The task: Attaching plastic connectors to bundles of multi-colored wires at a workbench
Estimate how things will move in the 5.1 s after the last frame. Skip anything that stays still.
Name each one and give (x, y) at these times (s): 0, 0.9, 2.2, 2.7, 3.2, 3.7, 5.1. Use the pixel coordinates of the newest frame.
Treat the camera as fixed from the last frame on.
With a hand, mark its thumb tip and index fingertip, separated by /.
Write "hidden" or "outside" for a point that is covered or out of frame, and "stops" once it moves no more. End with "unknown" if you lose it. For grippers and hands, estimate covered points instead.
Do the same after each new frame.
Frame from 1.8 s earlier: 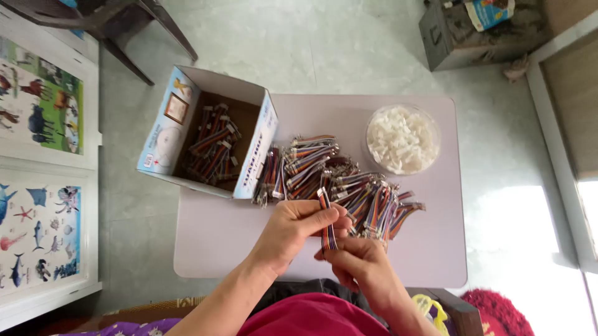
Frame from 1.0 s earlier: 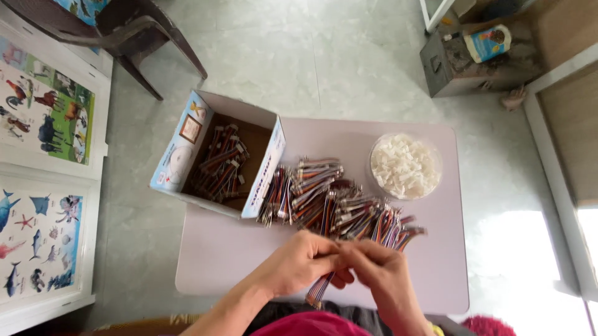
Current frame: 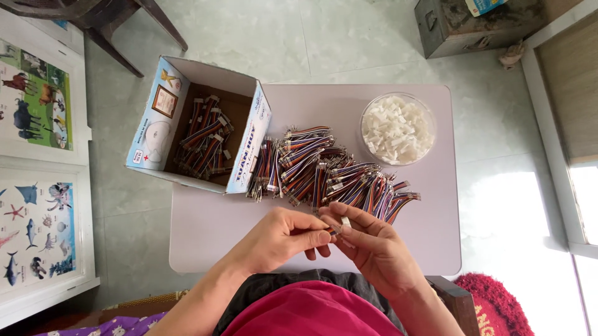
multi-colored wire bundle: (308, 231) (305, 250) (305, 250) (302, 256) (304, 241) (304, 241) (317, 241)
white plastic connector: (346, 222) (338, 251) (340, 245) (337, 249) (333, 243) (334, 245) (341, 241)
left hand: (332, 239)/(335, 248) (333, 268)/(335, 276) (334, 262)/(327, 272) (329, 261)/(324, 269) (327, 250)/(320, 263) (326, 253)/(317, 267) (331, 237)/(322, 258)
right hand: (343, 231)/(331, 207) (338, 258)/(341, 254) (347, 251)/(338, 239) (343, 255)/(335, 244) (335, 245)/(331, 242) (339, 247)/(333, 243) (341, 243)/(337, 240)

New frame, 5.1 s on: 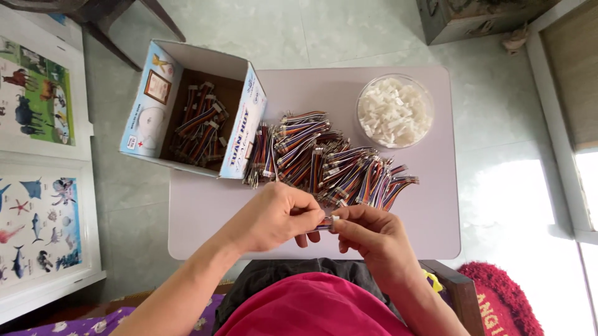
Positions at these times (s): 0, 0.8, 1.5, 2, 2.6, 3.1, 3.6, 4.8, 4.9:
light blue cardboard box: (194, 110) (194, 110) (194, 110) (199, 122) (199, 145) stops
multi-colored wire bundle: (310, 222) (303, 217) (280, 169) hidden hidden hidden hidden hidden hidden
white plastic connector: (335, 222) (331, 220) (293, 163) hidden hidden hidden hidden hidden hidden
multi-colored wire bundle: hidden hidden hidden hidden (366, 182) (357, 191) (333, 201) (325, 237) (319, 231)
left hand: (323, 217)/(314, 237) (324, 222)/(314, 241) (273, 183)/(289, 177) (253, 183)/(243, 159) (315, 189)/(319, 182) (348, 198)/(351, 204) (343, 198)/(353, 202) (346, 218)/(353, 232) (348, 212)/(349, 222)
right hand: (335, 224)/(331, 222) (330, 225)/(327, 220) (343, 195)/(336, 187) (390, 190)/(385, 189) (359, 195)/(367, 202) (360, 208)/(351, 222) (337, 234)/(326, 240) (339, 201)/(332, 215) (345, 195)/(339, 207)

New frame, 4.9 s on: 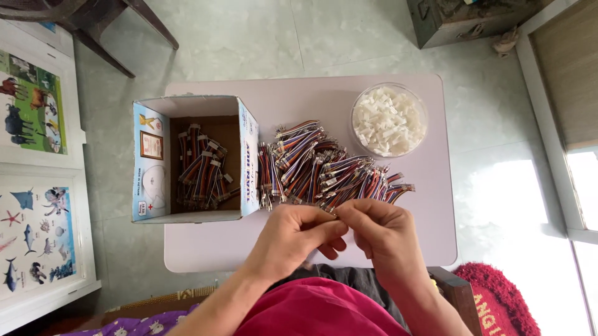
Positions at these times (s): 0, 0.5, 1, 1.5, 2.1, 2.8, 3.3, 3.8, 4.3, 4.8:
multi-colored wire bundle: (318, 245) (314, 227) (312, 240) (310, 244) (310, 251) (316, 249) (315, 243) (316, 237) stops
white plastic connector: hidden (342, 225) (337, 237) (345, 235) (346, 243) (346, 245) (343, 244) (341, 235) stops
left hand: (346, 227)/(347, 236) (329, 232)/(338, 235) (329, 246)/(336, 254) (335, 254)/(335, 264) (342, 251)/(336, 265) (342, 256)/(335, 268) (340, 253)/(334, 262) (341, 249)/(339, 260) (335, 237)/(330, 237) (333, 232)/(323, 235)
right hand: (343, 208)/(337, 221) (345, 234)/(341, 184) (341, 234)/(322, 229) (349, 242)/(340, 231) (352, 247)/(340, 235) (351, 250)/(340, 238) (345, 247)/(341, 239) (340, 240)/(334, 236) (346, 237)/(340, 234) (346, 240)/(341, 234)

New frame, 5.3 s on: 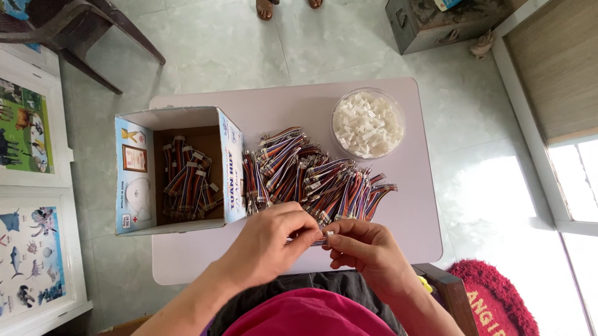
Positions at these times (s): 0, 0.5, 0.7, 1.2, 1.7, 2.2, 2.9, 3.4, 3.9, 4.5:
multi-colored wire bundle: (304, 240) (299, 239) (297, 240) (239, 191) hidden hidden hidden hidden hidden hidden
white plastic connector: (330, 235) (324, 236) (321, 238) (252, 180) hidden hidden hidden hidden hidden hidden
multi-colored wire bundle: hidden hidden hidden hidden hidden (351, 195) (330, 190) (310, 215) (312, 244) (296, 219)
handful of white plastic connectors: hidden hidden hidden hidden (373, 120) (373, 122) hidden hidden hidden (351, 236)
left hand: (319, 234)/(314, 233) (319, 242)/(302, 261) (315, 242)/(296, 257) (239, 202)/(253, 196) (268, 203)/(271, 194) (347, 222)/(348, 212) (319, 220)/(319, 204) (307, 191)/(320, 193) (327, 226)/(339, 231) (313, 216)/(314, 231)
right hand: (331, 238)/(324, 236) (324, 240)/(319, 235) (320, 243)/(314, 238) (335, 190)/(333, 184) (357, 130)/(369, 125) (373, 95)/(364, 104) (326, 219)/(332, 237) (315, 240)/(308, 243) (326, 208)/(309, 210) (339, 219)/(324, 208)

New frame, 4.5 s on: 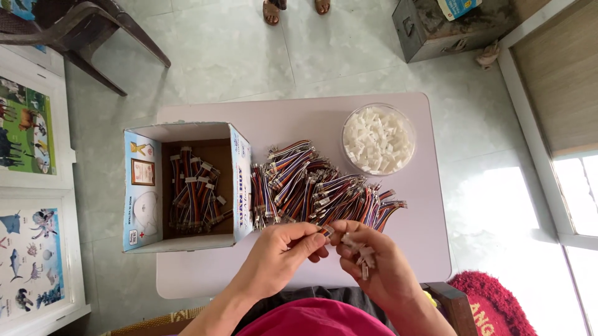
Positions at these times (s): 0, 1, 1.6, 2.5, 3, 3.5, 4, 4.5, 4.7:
multi-colored wire bundle: (306, 239) (307, 262) (304, 269) (300, 268) (300, 260) (299, 257) (302, 257) (311, 242) (313, 243)
handful of white plastic connectors: (362, 257) (351, 247) (351, 255) (364, 258) (358, 260) (358, 258) (354, 263) (362, 251) (360, 250)
left hand: (326, 239)/(325, 253) (325, 269)/(330, 280) (324, 276)/(322, 291) (324, 279)/(317, 290) (324, 266)/(315, 287) (320, 261)/(308, 285) (317, 259)/(300, 279) (312, 248)/(306, 247) (312, 253)/(304, 258)
right hand: (349, 239)/(334, 227) (332, 251)/(332, 248) (328, 263)/(317, 253) (337, 269)/(329, 257) (326, 258)/(322, 253) (323, 255)/(321, 250) (321, 258)/(318, 255) (333, 249)/(329, 241) (333, 246)/(331, 240)

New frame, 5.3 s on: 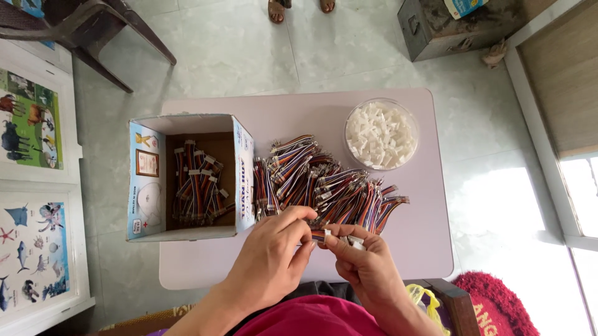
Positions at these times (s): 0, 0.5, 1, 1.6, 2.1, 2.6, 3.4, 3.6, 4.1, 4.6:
handful of white plastic connectors: (355, 243) (351, 243) (374, 243) (365, 256) (356, 269) (358, 264) (362, 258) (363, 256) (361, 257) (361, 246)
multi-colored wire bundle: hidden hidden hidden (320, 233) (326, 224) (316, 238) (316, 261) (316, 241) (310, 255) (311, 260)
left hand: (311, 243)/(307, 242) (310, 242)/(305, 242) (321, 209)/(311, 210) (324, 236)/(326, 227) (327, 236)/(333, 233) (320, 224)/(332, 225) (342, 246)/(345, 252) (335, 241)/(337, 252) (329, 260)/(328, 276) (331, 267)/(332, 280)
right hand: (329, 239)/(325, 232) (325, 240)/(323, 238) (368, 213)/(350, 212) (330, 232)/(344, 258) (342, 240)/(357, 271) (319, 266)/(308, 274) (339, 229)/(337, 241) (350, 217)/(331, 225) (337, 249)/(325, 230) (335, 254)/(323, 240)

